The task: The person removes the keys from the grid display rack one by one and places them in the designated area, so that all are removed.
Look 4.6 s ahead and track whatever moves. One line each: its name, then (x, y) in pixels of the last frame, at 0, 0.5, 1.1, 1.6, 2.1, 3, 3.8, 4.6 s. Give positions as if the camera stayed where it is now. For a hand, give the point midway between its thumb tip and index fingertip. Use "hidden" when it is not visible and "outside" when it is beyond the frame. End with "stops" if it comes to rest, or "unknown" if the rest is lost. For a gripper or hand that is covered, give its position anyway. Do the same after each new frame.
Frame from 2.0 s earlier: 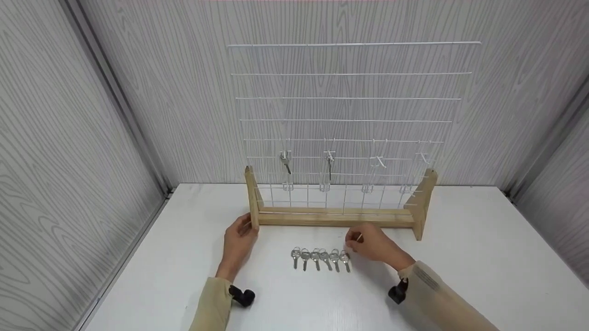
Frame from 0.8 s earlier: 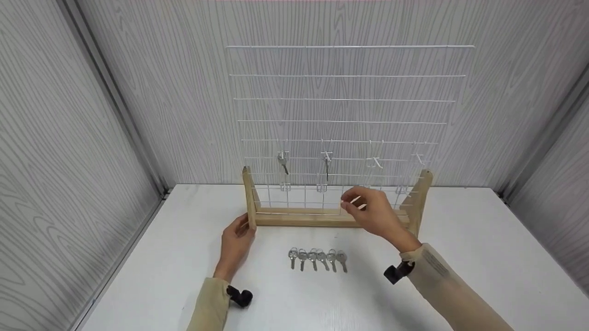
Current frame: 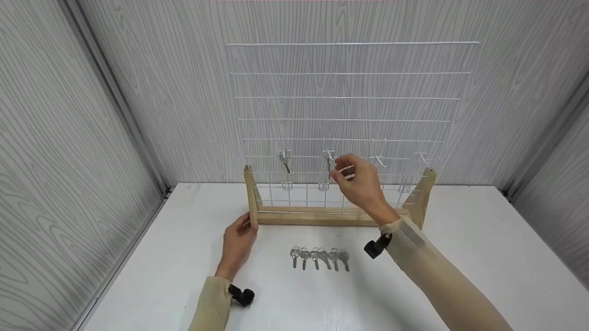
silver key with ring: (329, 165) (329, 165) (327, 164) (327, 165) (328, 171) (340, 187) (350, 212) (354, 230)
right hand: (328, 165) (325, 155) (326, 156) (329, 156) (330, 158) (342, 173) (352, 199) (354, 216)

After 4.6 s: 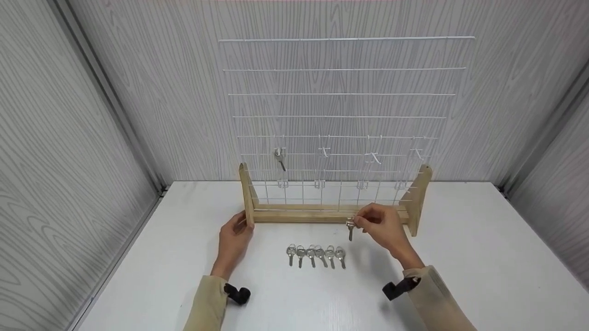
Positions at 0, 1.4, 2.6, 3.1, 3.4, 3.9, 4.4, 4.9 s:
silver key with ring: (351, 227) (350, 256) stops
right hand: (351, 214) (349, 240) (348, 237) (345, 222) (345, 215) (338, 205) (318, 185) (294, 166)

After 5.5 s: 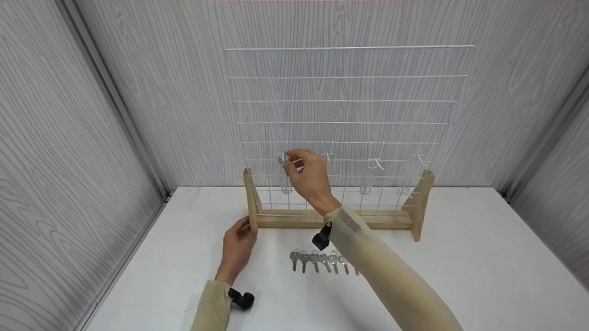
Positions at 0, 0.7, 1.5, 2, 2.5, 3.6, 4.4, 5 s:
silver key with ring: (283, 164) (283, 163) (281, 169) (280, 170) (281, 172) (321, 184) (348, 203) (357, 225)
right hand: (282, 154) (279, 152) (281, 154) (281, 155) (280, 157) (323, 171) (350, 189) (358, 211)

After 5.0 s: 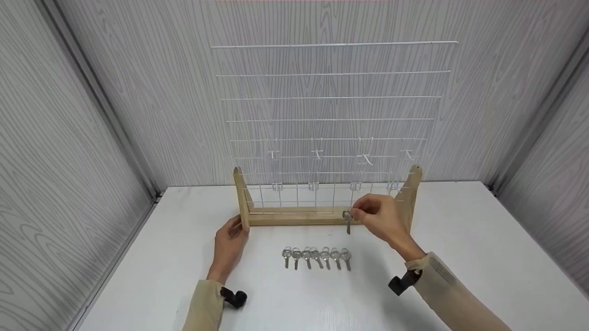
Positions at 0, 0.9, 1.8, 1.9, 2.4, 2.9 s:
silver key with ring: (348, 221) (356, 246) (354, 256) stops
right hand: (348, 207) (356, 232) (354, 242) stops

